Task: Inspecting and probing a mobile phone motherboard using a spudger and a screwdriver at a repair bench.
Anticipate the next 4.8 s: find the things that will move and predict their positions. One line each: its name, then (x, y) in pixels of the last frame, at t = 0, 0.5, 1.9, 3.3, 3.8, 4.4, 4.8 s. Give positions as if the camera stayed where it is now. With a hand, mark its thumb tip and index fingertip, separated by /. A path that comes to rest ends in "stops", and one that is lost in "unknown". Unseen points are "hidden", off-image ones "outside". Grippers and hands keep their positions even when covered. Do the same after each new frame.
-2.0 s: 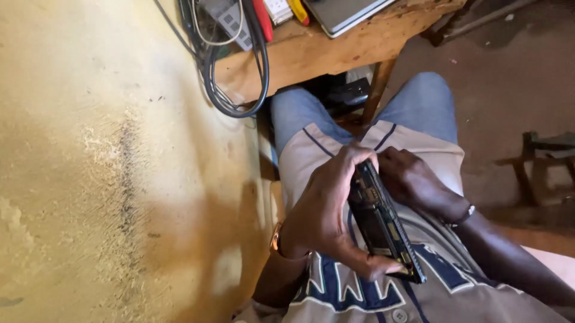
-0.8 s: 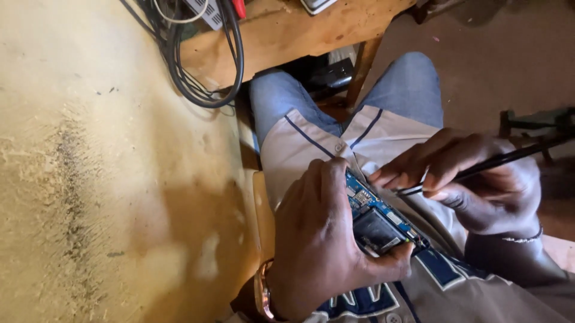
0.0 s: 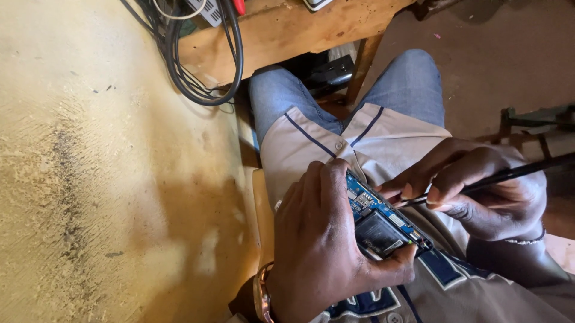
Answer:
right hand: (438, 200)/(430, 200) (440, 206)/(430, 206) (434, 205)/(426, 208) (434, 205)/(426, 205) (431, 208)/(425, 206) (432, 214)/(423, 208) (431, 215)/(424, 209)

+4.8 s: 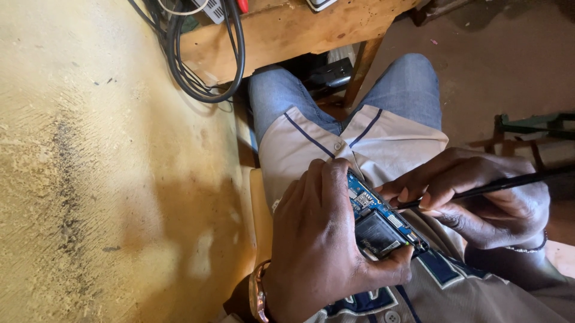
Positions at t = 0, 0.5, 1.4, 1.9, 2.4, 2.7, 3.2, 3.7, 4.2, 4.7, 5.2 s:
opened phone with blue motherboard: (378, 222) (378, 222) (378, 223) (384, 215) (355, 199) (383, 202) (379, 201) stops
black tweezers: (490, 188) (488, 188) (488, 187) (487, 186) (487, 167) (485, 172) (480, 187) stops
left hand: (405, 246)/(356, 168) (407, 248)/(355, 167) (407, 249)/(354, 171) (420, 253)/(364, 164) (353, 237)/(374, 151) (416, 236)/(368, 154) (410, 230)/(360, 154) (409, 232)/(358, 154) (407, 231)/(358, 156) (404, 232)/(355, 163) (404, 233)/(354, 164)
right hand: (430, 213)/(424, 206) (430, 210)/(422, 206) (428, 209)/(420, 205) (432, 216)/(430, 197) (466, 184)/(459, 156) (450, 187)/(432, 180) (443, 200)/(426, 196) (443, 198)/(423, 198) (434, 196)/(421, 196) (434, 199)/(418, 197) (432, 205)/(419, 197)

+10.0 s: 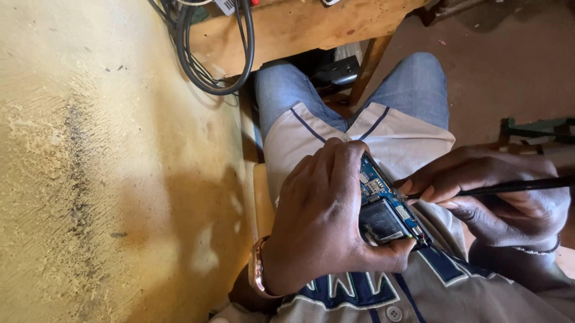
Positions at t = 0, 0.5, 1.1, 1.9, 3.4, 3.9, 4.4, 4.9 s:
opened phone with blue motherboard: (384, 205) (385, 207) (383, 206) (383, 206) (382, 149) (369, 147) (364, 146) (356, 144)
black tweezers: (492, 188) (493, 189) (491, 188) (491, 189) (510, 128) (459, 146) (464, 148) (447, 176)
left hand: (412, 238)/(365, 161) (412, 240)/(366, 166) (411, 237)/(364, 162) (410, 239)/(364, 164) (413, 169)/(358, 106) (409, 160)/(336, 104) (412, 158)/(327, 110) (398, 157)/(313, 111)
right hand: (441, 207)/(426, 197) (443, 209)/(424, 196) (441, 207)/(424, 195) (440, 210)/(424, 199) (476, 145)/(471, 129) (423, 152)/(430, 139) (413, 155)/(418, 135) (407, 175)/(407, 146)

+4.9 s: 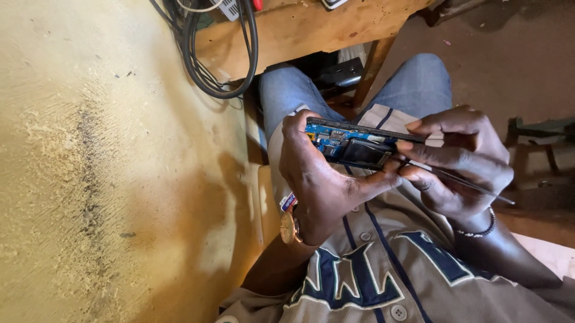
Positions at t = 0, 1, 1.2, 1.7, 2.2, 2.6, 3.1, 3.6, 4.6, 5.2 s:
opened phone with blue motherboard: (357, 144) (360, 151) (361, 152) (362, 154) (364, 156) stops
black tweezers: (449, 176) (457, 160) (458, 161) (462, 164) (465, 161) (466, 163) (467, 166) (470, 167) (468, 171) (472, 175)
left hand: (398, 157)/(314, 113) (414, 165)/(318, 116) (415, 167)/(318, 116) (415, 168)/(320, 119) (416, 171)/(324, 121) (414, 170)/(328, 128) (419, 170)/(329, 128) (414, 176)/(327, 127) stops
right hand: (408, 175)/(408, 147) (417, 162)/(418, 147) (417, 164)/(418, 148) (418, 164)/(423, 150) (419, 166)/(424, 151) (423, 168)/(428, 157) (421, 171)/(430, 157) (422, 170)/(430, 157) (418, 170)/(427, 159) (416, 172)/(426, 164)

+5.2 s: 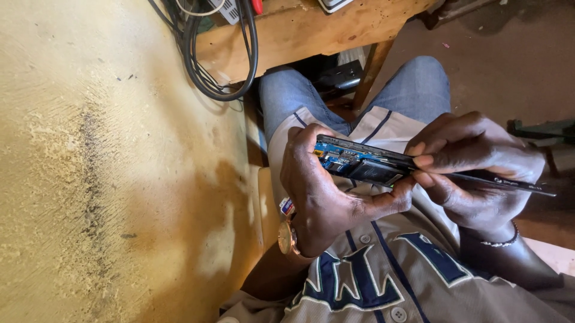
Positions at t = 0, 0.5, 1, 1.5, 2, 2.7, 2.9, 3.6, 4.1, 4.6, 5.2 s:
opened phone with blue motherboard: (363, 161) (362, 161) (361, 160) (360, 159) (364, 169) (383, 197) (384, 196) (385, 200) stops
black tweezers: (467, 177) (462, 175) (461, 178) (459, 186) (503, 159) (496, 183) (498, 154) (488, 174) (487, 168) stops
left hand: (408, 176)/(324, 127) (406, 174)/(324, 127) (407, 173)/(321, 126) (405, 172)/(320, 125) (404, 184)/(326, 123) (415, 215)/(355, 150) (414, 217)/(355, 148) stops
right hand: (413, 174)/(422, 166) (412, 176)/(419, 162) (411, 177)/(418, 162) (417, 179)/(418, 166) (472, 168)/(481, 144) (475, 186)/(459, 159) (476, 179)/(489, 137) (462, 192)/(457, 172) stops

